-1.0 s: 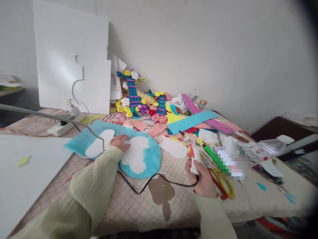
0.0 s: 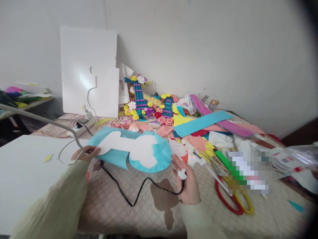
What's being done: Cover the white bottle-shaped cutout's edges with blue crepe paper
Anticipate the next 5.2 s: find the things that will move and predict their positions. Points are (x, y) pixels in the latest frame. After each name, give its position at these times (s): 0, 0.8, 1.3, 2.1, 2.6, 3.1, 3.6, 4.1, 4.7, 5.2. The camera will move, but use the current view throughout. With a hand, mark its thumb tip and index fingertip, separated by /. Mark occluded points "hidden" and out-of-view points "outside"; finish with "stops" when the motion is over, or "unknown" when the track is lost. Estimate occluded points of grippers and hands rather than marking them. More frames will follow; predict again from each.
white bottle-shaped cutout with blue crepe paper: (127, 145) (152, 152) (145, 157) (142, 173) (144, 170) (144, 170) (144, 170) (144, 170) (144, 170) (141, 171)
white hot glue gun: (187, 160) (209, 152) (194, 160) (201, 160) (209, 166) (211, 167) (210, 165) (210, 166) (201, 164) (203, 167)
left hand: (99, 148)/(97, 151) (147, 173)/(151, 171) (143, 144)/(141, 142) (134, 169)/(130, 170) (159, 153)/(162, 142) (156, 150)/(158, 150) (155, 146)/(157, 143) (158, 146)/(157, 142) (159, 141)/(157, 139) unknown
right hand: (184, 162)/(177, 157) (211, 154)/(200, 152) (193, 162)/(188, 157) (200, 162)/(193, 160) (207, 172)/(198, 164) (210, 172)/(202, 164) (208, 171)/(200, 162) (210, 172)/(201, 160) (199, 165)/(191, 162) (201, 169)/(193, 164)

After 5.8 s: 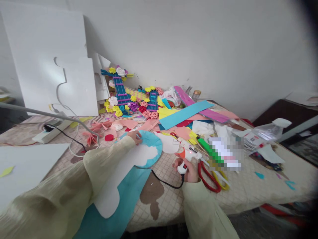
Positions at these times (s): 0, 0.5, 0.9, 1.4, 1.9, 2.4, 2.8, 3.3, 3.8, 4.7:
white hot glue gun: (187, 157) (187, 157) (188, 156) (189, 157) (188, 157) (185, 149) (176, 141) (168, 143) stops
left hand: (142, 139)/(141, 137) (142, 147)/(146, 141) (140, 147)/(144, 138) (139, 150)/(143, 139) (139, 151)/(140, 148) (143, 147)/(144, 143) (143, 143)/(144, 144) stops
right hand: (184, 159)/(177, 155) (184, 160)/(177, 156) (184, 160)/(177, 156) (184, 161)/(178, 154) (184, 161)/(177, 154) (180, 151)/(173, 148) (168, 142)/(164, 143) (160, 146)/(158, 151) stops

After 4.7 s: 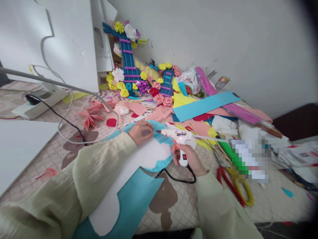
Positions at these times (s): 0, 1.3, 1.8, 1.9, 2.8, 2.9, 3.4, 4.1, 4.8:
white hot glue gun: (182, 141) (209, 156) (209, 157) (208, 156) (203, 185) stops
thin wooden stick: hidden hidden hidden hidden hidden hidden (212, 140) (170, 135) (172, 135)
left hand: (154, 133)/(153, 135) (153, 138)/(157, 139) (153, 140)/(157, 139) (153, 139)/(157, 138) (153, 138)/(156, 138) (153, 138)/(156, 138) (152, 137)/(155, 138) (152, 141)/(155, 141) (151, 139)/(152, 141)
right hand: (177, 145)/(175, 152) (207, 159)/(200, 157) (209, 160)/(200, 158) (208, 159)/(199, 157) (211, 189)/(201, 211) (217, 198)/(215, 221) (210, 142)/(208, 142) (182, 134)/(179, 134) (181, 134)/(179, 135)

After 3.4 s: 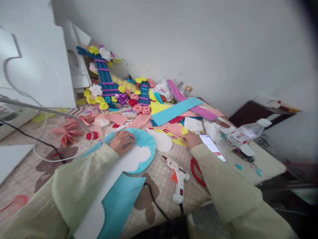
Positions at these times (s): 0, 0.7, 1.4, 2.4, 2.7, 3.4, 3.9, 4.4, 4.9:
white hot glue gun: (179, 178) (179, 178) (179, 178) (179, 178) (179, 176) (186, 156) (175, 140) (173, 141) (173, 143)
thin wooden stick: (183, 137) (148, 138) (150, 138) (176, 135) (176, 135) (176, 135) hidden hidden hidden
left hand: (132, 143)/(136, 143) (133, 147)/(136, 147) (132, 145)/(133, 146) (123, 136)/(127, 136) (126, 140)/(131, 139) (129, 139)/(132, 140) (132, 141)/(134, 138) (129, 141)/(131, 143) (128, 140)/(132, 141)
right hand: (183, 139)/(182, 140) (159, 136)/(157, 137) (159, 137)/(157, 138) (192, 191)/(194, 207) (177, 183)/(182, 199) (181, 161)/(182, 166) (171, 141)/(171, 145) (170, 144)/(169, 148) (170, 147)/(170, 151)

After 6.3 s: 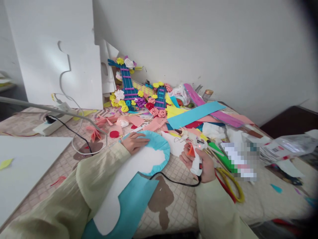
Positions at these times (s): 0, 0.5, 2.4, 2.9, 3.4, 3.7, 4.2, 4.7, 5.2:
white hot glue gun: (197, 147) (185, 135) (181, 139) (174, 145) (164, 157) (163, 155) (162, 154) stops
right hand: (195, 148)/(188, 147) (185, 135)/(179, 135) (180, 139)/(174, 138) (170, 154)/(168, 147) (165, 159)/(167, 160) (163, 157)/(166, 159) stops

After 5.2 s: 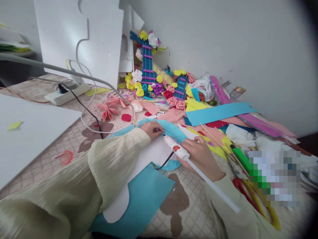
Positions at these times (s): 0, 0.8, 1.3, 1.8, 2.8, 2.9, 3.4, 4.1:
white hot glue gun: (177, 148) (174, 146) (198, 142) (215, 145) (247, 152) stops
left hand: (161, 132)/(163, 133) (160, 133)/(164, 134) (160, 131)/(163, 131) (161, 133)/(161, 131) (161, 129)/(159, 128) (161, 129)/(159, 127) (167, 132)/(166, 129) (164, 133)/(163, 130)
right hand: (180, 151)/(182, 155) (179, 149)/(182, 152) (199, 147)/(200, 153) unknown

